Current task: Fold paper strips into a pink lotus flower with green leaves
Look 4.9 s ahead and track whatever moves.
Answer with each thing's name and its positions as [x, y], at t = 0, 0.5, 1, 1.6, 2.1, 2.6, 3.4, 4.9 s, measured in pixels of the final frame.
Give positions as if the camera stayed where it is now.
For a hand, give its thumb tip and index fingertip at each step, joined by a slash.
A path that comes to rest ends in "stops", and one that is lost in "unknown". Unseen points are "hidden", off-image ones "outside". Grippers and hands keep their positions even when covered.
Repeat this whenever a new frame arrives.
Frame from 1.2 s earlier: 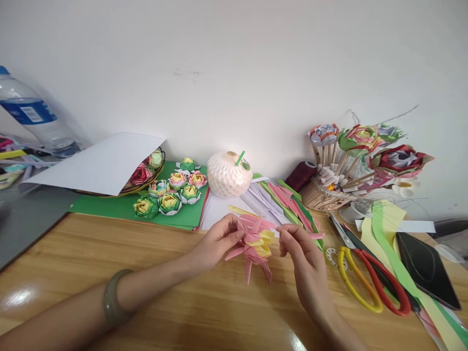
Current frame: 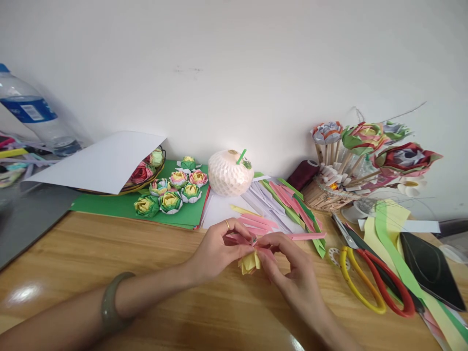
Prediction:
pink and yellow paper lotus: [251, 255] [245, 256] [254, 243] [249, 244] [251, 259] [253, 261] [252, 244] [256, 250]
left hand: [257, 248]/[249, 240] [249, 231]/[241, 229] [248, 229]/[257, 222] [257, 241]/[257, 225] [253, 254]/[261, 243] [258, 263]/[260, 248] [252, 237]/[252, 235] [253, 251]/[266, 233]
right hand: [261, 249]/[257, 248] [255, 244]/[251, 245] [269, 240]/[265, 244] [267, 251]/[254, 237] [271, 263]/[255, 260] [276, 267]/[264, 271] [266, 261]/[255, 246] [268, 244]/[262, 234]

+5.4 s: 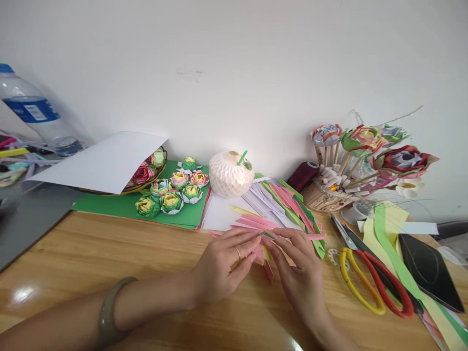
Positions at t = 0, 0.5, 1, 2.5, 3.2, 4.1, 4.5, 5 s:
pink and yellow paper lotus: [258, 252] [252, 251] [251, 257] [252, 263] [256, 265] [255, 263] [257, 267] [253, 265]
left hand: [252, 256]/[269, 240] [251, 251]/[261, 248] [248, 251]/[253, 251] [254, 251]/[256, 250] [255, 255]/[254, 256] [259, 246]/[249, 244] [263, 253]/[252, 249] [260, 250]/[249, 248]
right hand: [272, 243]/[263, 239] [266, 244]/[262, 238] [260, 256]/[259, 256] [254, 255]/[259, 255] [254, 260]/[261, 261] [257, 255]/[255, 249] [258, 249]/[261, 257] [258, 250]/[259, 254]

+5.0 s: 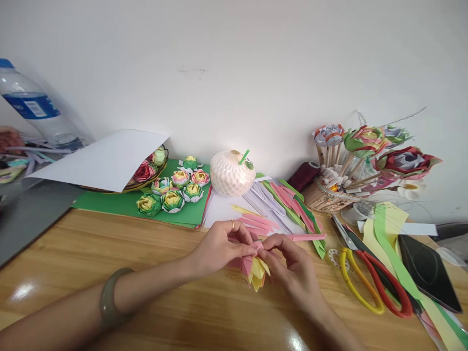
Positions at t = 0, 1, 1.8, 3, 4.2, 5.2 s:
pink and yellow paper lotus: [254, 264] [252, 262] [255, 250] [256, 237] [261, 259] [258, 251]
left hand: [261, 249]/[250, 248] [252, 247]/[252, 248] [260, 244]/[253, 245] [252, 233]/[247, 237] [260, 247]/[263, 242] [253, 247]/[258, 248]
right hand: [259, 249]/[260, 254] [255, 248]/[254, 258] [274, 247]/[269, 244] [266, 244]/[265, 259] [265, 248]/[261, 239] [266, 251]/[262, 246]

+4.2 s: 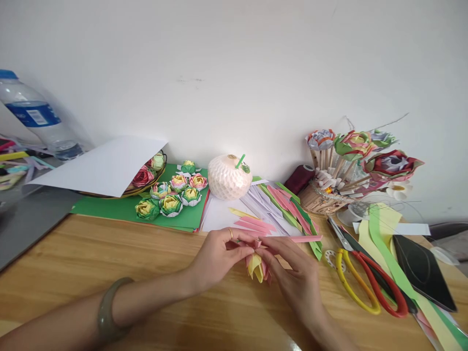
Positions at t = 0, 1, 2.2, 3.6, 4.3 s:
pink and yellow paper lotus: [257, 260] [254, 253] [249, 272] [249, 261] [252, 238]
left hand: [256, 248]/[259, 244] [249, 249]/[254, 250] [257, 253]/[249, 255] [251, 242]/[254, 244] [243, 253]/[249, 258]
right hand: [261, 250]/[257, 241] [262, 252]/[257, 247] [253, 253]/[257, 257] [261, 251]/[256, 255] [257, 253]/[259, 260]

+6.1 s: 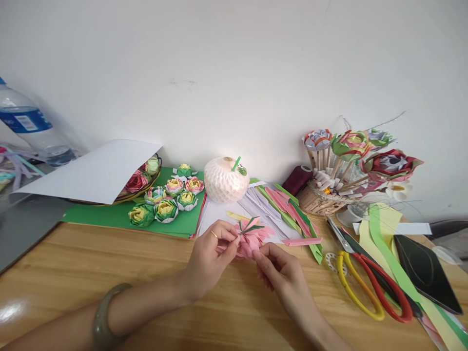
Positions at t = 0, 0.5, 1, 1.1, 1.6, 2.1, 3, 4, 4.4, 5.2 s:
pink and yellow paper lotus: [250, 240] [248, 235] [247, 258] [249, 254] [252, 248] [253, 260] [254, 263] [255, 252] stops
left hand: [237, 241]/[236, 244] [237, 226]/[227, 231] [242, 236]/[241, 239] [236, 229]/[236, 227] [255, 257]/[260, 237] [253, 256]/[251, 249] [256, 274]/[260, 264] [251, 250]/[248, 241] [249, 254]/[251, 240] [248, 259]/[258, 242]
right hand: [254, 249]/[260, 270] [269, 239]/[276, 260] [239, 283]/[236, 244] [242, 270]/[241, 246] [246, 269]/[246, 240] [248, 273]/[250, 239] [258, 257]/[249, 257] [255, 265]/[256, 237] [259, 270]/[261, 241] [257, 263]/[254, 239]

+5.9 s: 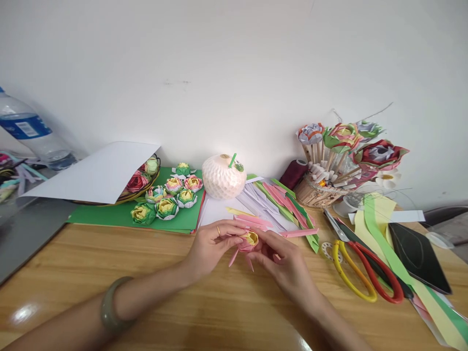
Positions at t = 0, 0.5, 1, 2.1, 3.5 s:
pink and yellow paper lotus: [248, 241] [251, 245] [250, 249] [244, 236] [242, 259]
left hand: [241, 238]/[247, 235] [247, 254]/[257, 236] [246, 255]/[259, 241] [245, 232]/[248, 230] [247, 241]/[241, 250]
right hand: [248, 252]/[245, 228] [255, 253]/[249, 231] [253, 259]/[248, 234] [270, 235]/[261, 225] [242, 242]/[246, 245]

